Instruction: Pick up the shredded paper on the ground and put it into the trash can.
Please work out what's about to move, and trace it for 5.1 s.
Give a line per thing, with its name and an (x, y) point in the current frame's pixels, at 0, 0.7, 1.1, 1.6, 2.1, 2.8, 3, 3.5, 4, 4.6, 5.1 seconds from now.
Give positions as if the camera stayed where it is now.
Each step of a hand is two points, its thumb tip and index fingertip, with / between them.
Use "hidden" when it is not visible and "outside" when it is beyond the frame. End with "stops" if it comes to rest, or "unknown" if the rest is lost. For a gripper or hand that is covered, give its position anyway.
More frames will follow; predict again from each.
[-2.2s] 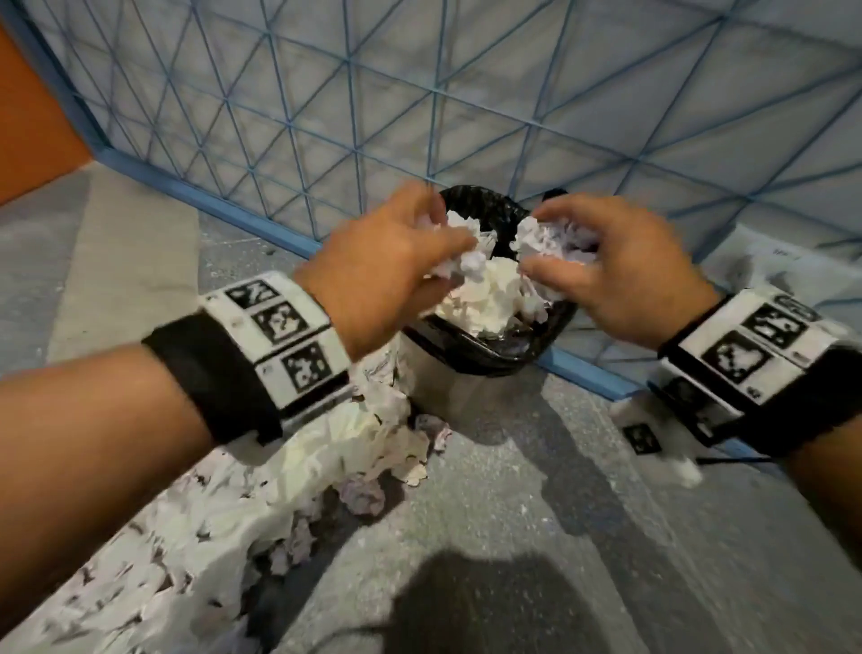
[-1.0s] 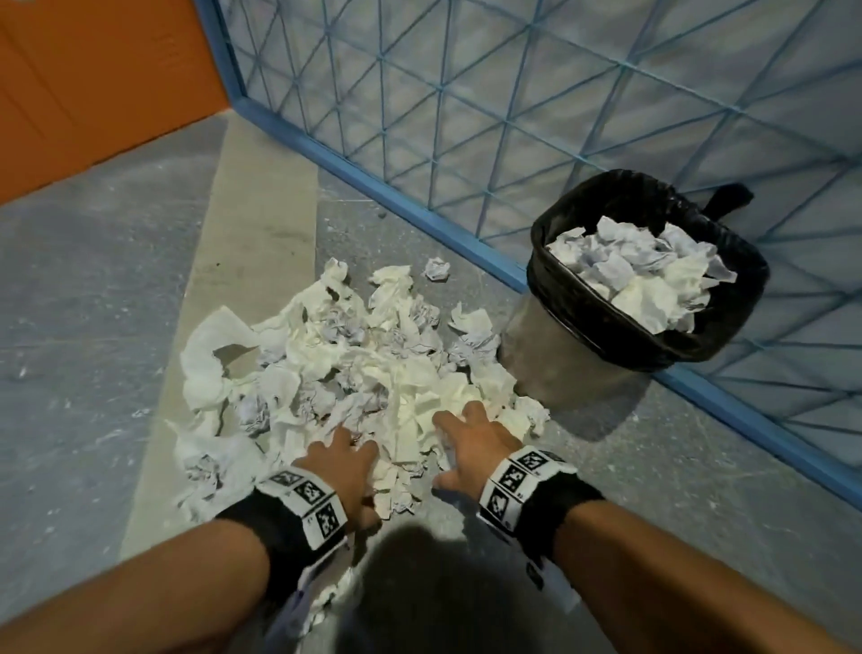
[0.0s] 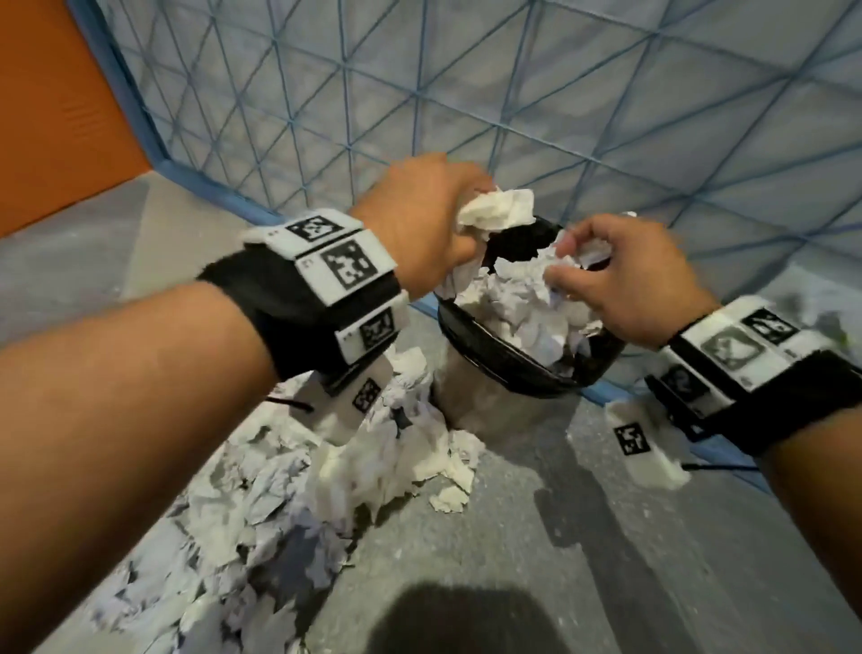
handful of cream paper scraps: (490, 216) (535, 265) (486, 276) (486, 276) (486, 276) hidden hidden hidden hidden hidden hidden
handful of white paper scraps: (582, 253) (566, 289) hidden hidden hidden hidden hidden hidden hidden hidden hidden
bunch of cream paper sheets: (377, 452) (377, 452) (377, 452) (348, 467) (345, 472) (527, 322) (525, 325) (493, 296) (493, 296) hidden hidden
large crumpled cream paper: hidden hidden hidden hidden hidden hidden hidden hidden (344, 444) (452, 233) (516, 307)
small white paper wad: hidden hidden hidden hidden hidden hidden hidden (472, 434) (452, 473) (546, 279) (550, 303)
left hand: (484, 241)/(496, 193) (534, 292)/(525, 253) (391, 281)/(378, 259) (296, 517)/(293, 479) (249, 458)/(268, 454) (516, 298)/(511, 279) (502, 319)/(493, 288) (426, 255)/(412, 245) (335, 476)/(346, 454) (436, 231)/(445, 215) (502, 313)/(499, 308)
right hand: (545, 275)/(557, 262) (553, 324)/(544, 277) (511, 270)/(513, 243) (377, 502)/(382, 469) (394, 472)/(385, 465) (543, 327)/(538, 328) (541, 352)/(528, 341) (511, 307)/(491, 294) (457, 499)/(445, 470) (525, 303)/(521, 269) (542, 336)/(544, 328)

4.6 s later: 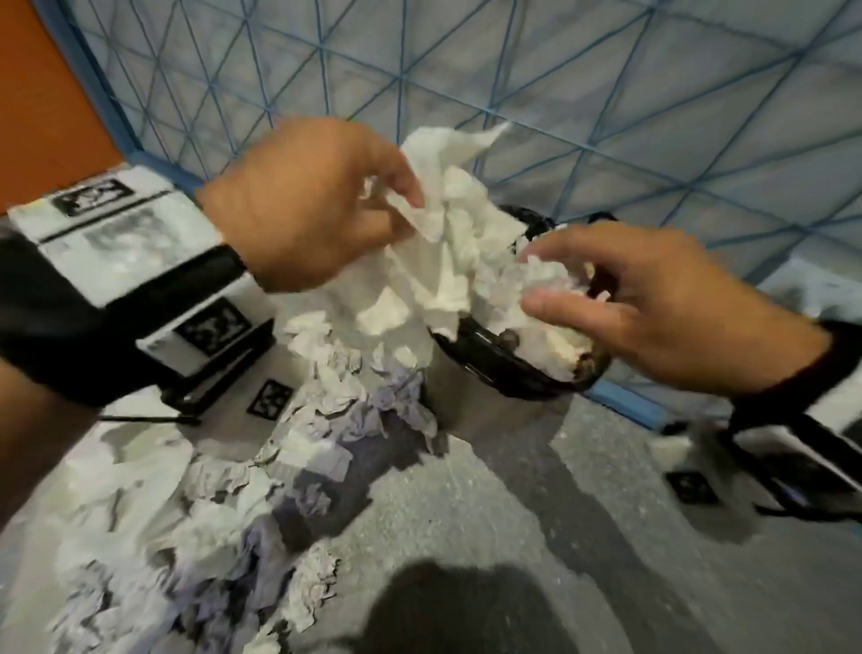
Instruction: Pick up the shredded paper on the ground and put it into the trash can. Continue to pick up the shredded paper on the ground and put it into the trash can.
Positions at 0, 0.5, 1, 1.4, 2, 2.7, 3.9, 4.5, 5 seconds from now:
large crumpled cream paper: (438, 229) (507, 304) (504, 279) stops
small white paper wad: (541, 281) (544, 300) hidden hidden hidden hidden hidden hidden hidden
handful of white paper scraps: hidden hidden hidden (324, 393) (328, 476) (510, 221) hidden hidden hidden
lilac crumpled paper wad: hidden hidden hidden (372, 408) (364, 464) (569, 288) (575, 306) stops
handful of white paper scraps: hidden hidden hidden hidden hidden hidden (255, 572) (270, 552) (269, 360)
lilac crumpled paper wad: hidden hidden hidden hidden hidden hidden (299, 572) (292, 566) (409, 382)
left hand: (420, 227)/(430, 210) (493, 310)/(490, 305) (502, 208)/(493, 207) (306, 417)/(320, 374) (308, 464)/(312, 454) (523, 243)/(524, 237) (267, 510)/(276, 438) (271, 559)/(276, 514) (278, 401)/(287, 370)
right hand: (518, 306)/(513, 268) (536, 334)/(538, 326) (547, 269)/(542, 209) (373, 435)/(371, 382) (374, 476)/(368, 459) (560, 307)/(571, 301) (342, 468)/(344, 405) (305, 535)/(311, 516) (401, 396)/(396, 369)

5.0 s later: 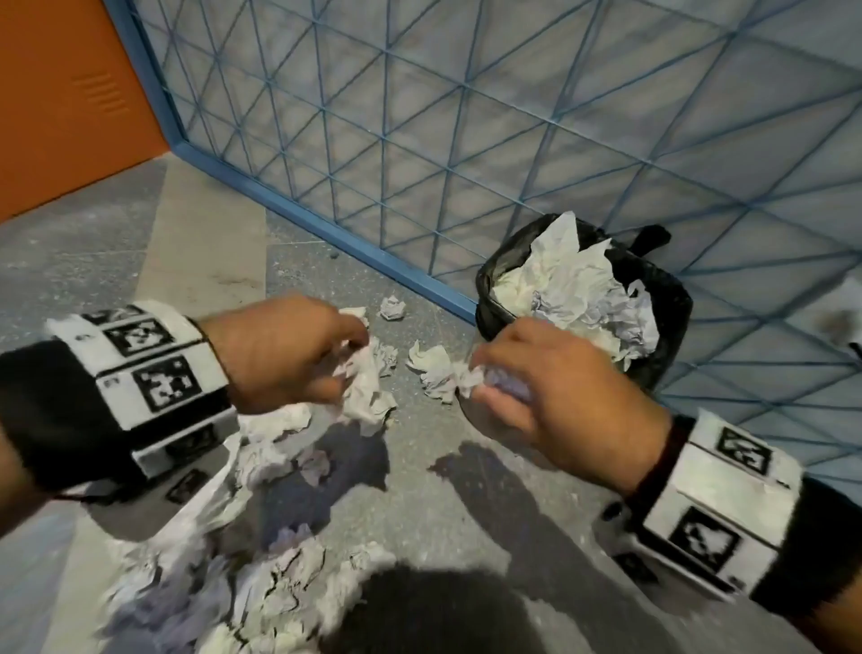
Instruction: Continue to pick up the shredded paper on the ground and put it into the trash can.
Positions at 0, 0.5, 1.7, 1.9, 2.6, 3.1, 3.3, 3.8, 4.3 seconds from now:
handful of white paper scraps: (353, 353) (571, 317) hidden hidden hidden hidden hidden hidden hidden
lilac crumpled paper wad: (493, 382) (585, 332) (611, 331) (611, 331) (611, 331) hidden hidden hidden hidden
handful of white paper scraps: hidden hidden (289, 574) (295, 573) (284, 552) (542, 152) (584, 251) (565, 279) hidden
handful of lilac-white paper: hidden hidden (292, 591) (299, 585) (306, 577) (632, 274) (617, 322) (621, 331) (621, 331)
left hand: (351, 393)/(357, 364) (568, 337)/(543, 316) (262, 622)/(281, 541) (283, 597)/(288, 540) (284, 561)/(294, 522) (560, 178)/(552, 123) (585, 264)/(586, 223) (554, 312)/(546, 284) (359, 324)/(345, 300)
right hand: (473, 395)/(465, 368) (583, 335)/(573, 319) (291, 627)/(320, 548) (314, 596)/(324, 548) (316, 585)/(331, 567) (590, 266)/(596, 272) (584, 310)/(593, 312) (579, 312)/(588, 302) (422, 335)/(432, 325)

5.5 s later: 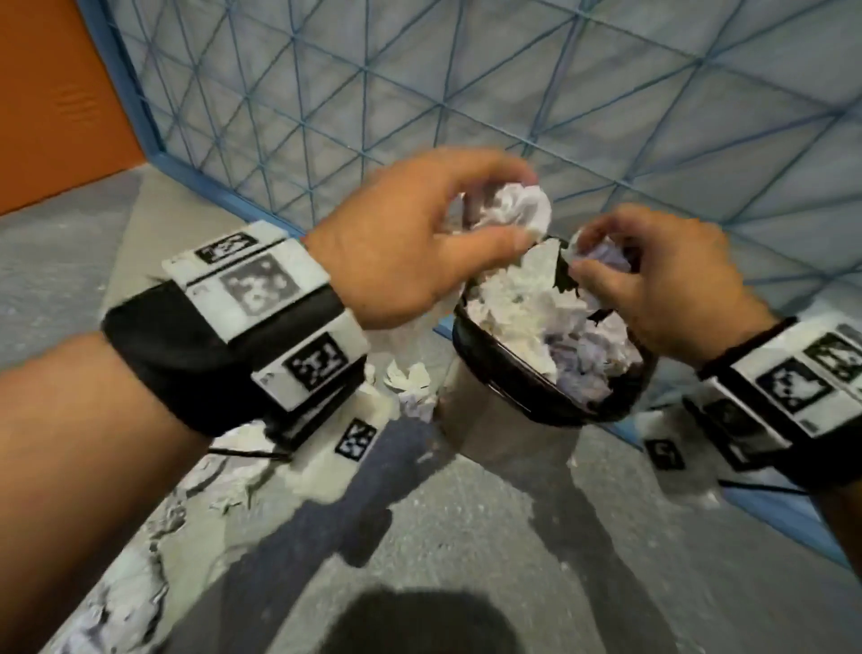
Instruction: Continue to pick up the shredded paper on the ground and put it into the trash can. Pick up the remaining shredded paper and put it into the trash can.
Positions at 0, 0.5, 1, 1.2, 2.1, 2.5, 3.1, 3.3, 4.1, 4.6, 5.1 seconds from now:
white crumpled paper wad: (509, 210) (554, 332) (549, 312) hidden hidden hidden hidden hidden hidden hidden hidden
lilac crumpled paper wad: (603, 256) (563, 350) (588, 322) (588, 322) (588, 322) hidden hidden hidden hidden hidden hidden
white crumpled paper piece: hidden hidden hidden hidden (280, 442) (461, 166) (550, 321) (542, 320) hidden hidden hidden
small lilac paper wad: (419, 403) (419, 403) (419, 403) (419, 403) (382, 483) (558, 357) (576, 343) (568, 345) hidden hidden hidden
handful of cream paper scraps: hidden hidden hidden hidden hidden hidden hidden hidden outside outside (237, 500)
handful of cream paper scraps: hidden hidden hidden hidden hidden hidden hidden hidden outside outside (364, 518)
left hand: (534, 234)/(534, 185) (556, 355)/(549, 337) (561, 210)/(558, 184) (371, 307)/(364, 292) (263, 474)/(275, 467) (451, 260)/(462, 236) (537, 343)/(529, 335) (537, 357)/(516, 348) (200, 581)/(216, 524) outside (272, 484)/(291, 460)
right hand: (567, 271)/(577, 253) (575, 337)/(575, 319) (641, 243)/(629, 235) (461, 325)/(458, 307) (388, 486)/(381, 473) (504, 389)/(509, 357) (581, 366)/(577, 350) (578, 365)/(572, 342) outside/(299, 573) outside (363, 561)/(373, 525)

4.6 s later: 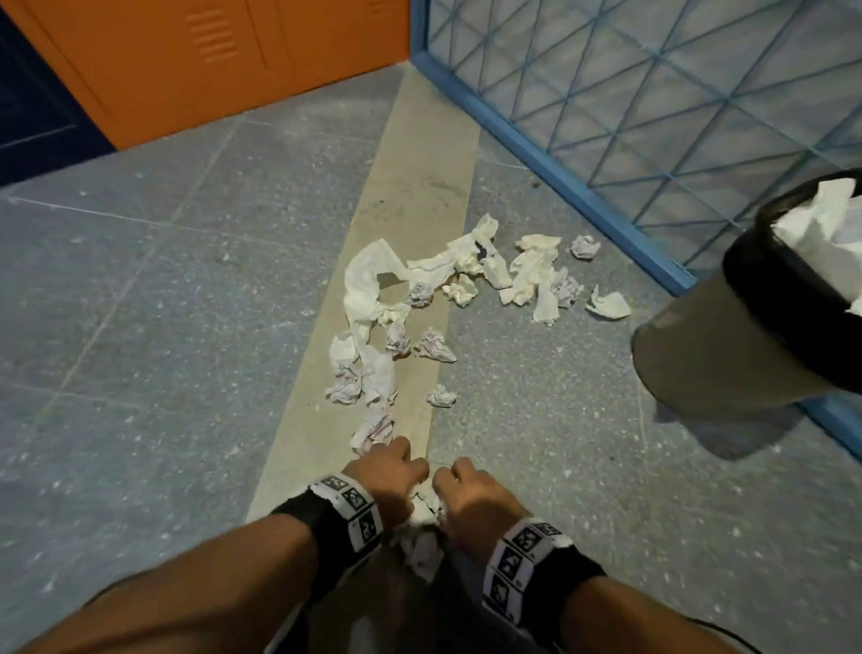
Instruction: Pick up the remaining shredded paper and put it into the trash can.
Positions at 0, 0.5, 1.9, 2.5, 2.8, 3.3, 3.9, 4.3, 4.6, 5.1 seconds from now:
handful of cream paper scraps: (411, 502) (597, 298) hidden hidden hidden hidden hidden hidden hidden hidden
handful of cream paper scraps: (431, 504) (670, 361) outside outside outside hidden hidden hidden hidden hidden
small crumpled paper scrap: (373, 432) (373, 432) (373, 432) (388, 418) (509, 324) outside hidden hidden hidden hidden
handful of white paper scraps: hidden (471, 521) (471, 521) (414, 517) (545, 425) outside hidden hidden hidden hidden
handful of white paper scraps: (357, 375) (357, 375) (357, 375) (357, 375) (357, 375) (357, 375) (357, 375) (357, 375) (357, 375) (386, 382)
lilac crumpled paper wad: (434, 347) (434, 347) (434, 347) (434, 347) (434, 347) (434, 347) (434, 347) (434, 347) (434, 347) (428, 369)
left hand: (407, 502)/(421, 474) (557, 322)/(566, 312) (539, 301)/(543, 286) (395, 449)/(402, 441) (517, 347)/(524, 334) outside outside (548, 249)/(546, 224) (384, 380)/(412, 321) (385, 390)/(395, 369)
right hand: (447, 524)/(447, 517) (654, 395)/(664, 374) (592, 401)/(584, 351) (399, 526)/(402, 515) (529, 448)/(524, 424) outside outside (655, 269)/(651, 238) (449, 406)/(452, 343) (433, 389)/(432, 368)

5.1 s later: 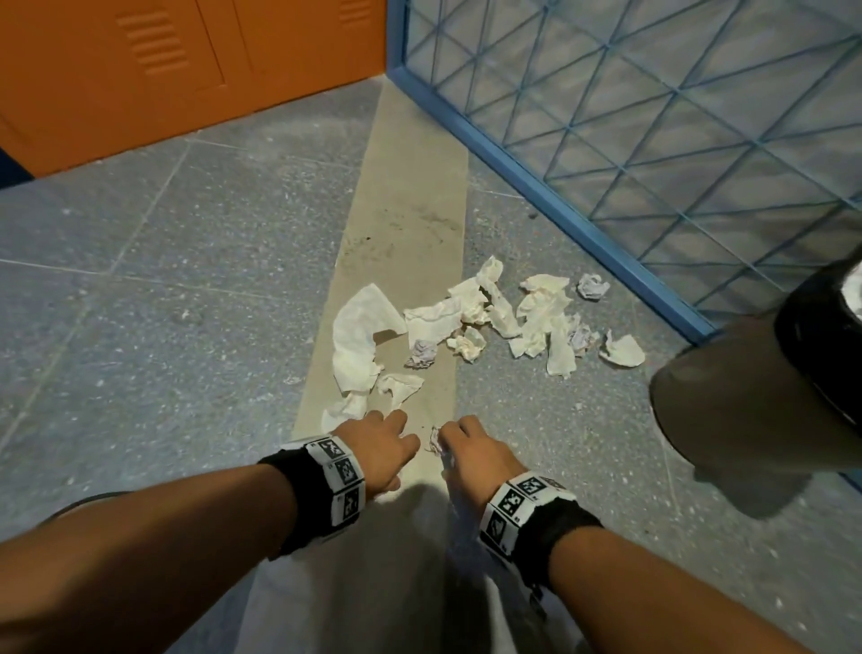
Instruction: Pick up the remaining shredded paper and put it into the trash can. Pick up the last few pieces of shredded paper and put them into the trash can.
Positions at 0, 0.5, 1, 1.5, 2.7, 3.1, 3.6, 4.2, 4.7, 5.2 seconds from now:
handful of white paper scraps: (393, 465) (610, 297) outside hidden hidden hidden hidden hidden hidden hidden
lilac crumpled paper wad: (439, 442) (795, 327) outside outside hidden hidden hidden hidden hidden hidden
small white paper scrap: (343, 411) hidden hidden hidden hidden (468, 391) outside hidden hidden hidden
small cream paper scrap: (399, 388) hidden hidden hidden hidden (576, 421) outside hidden hidden hidden
left hand: (392, 476)/(401, 445) (614, 340)/(613, 292) outside outside (375, 498)/(374, 487) (495, 408)/(496, 377) outside outside (411, 342)/(421, 286) (376, 359)/(442, 306)
right hand: (447, 468)/(444, 441) (780, 371)/(793, 339) outside outside (416, 427)/(407, 418) (580, 430)/(549, 404) outside outside (520, 349)/(517, 308) (435, 364)/(446, 311)

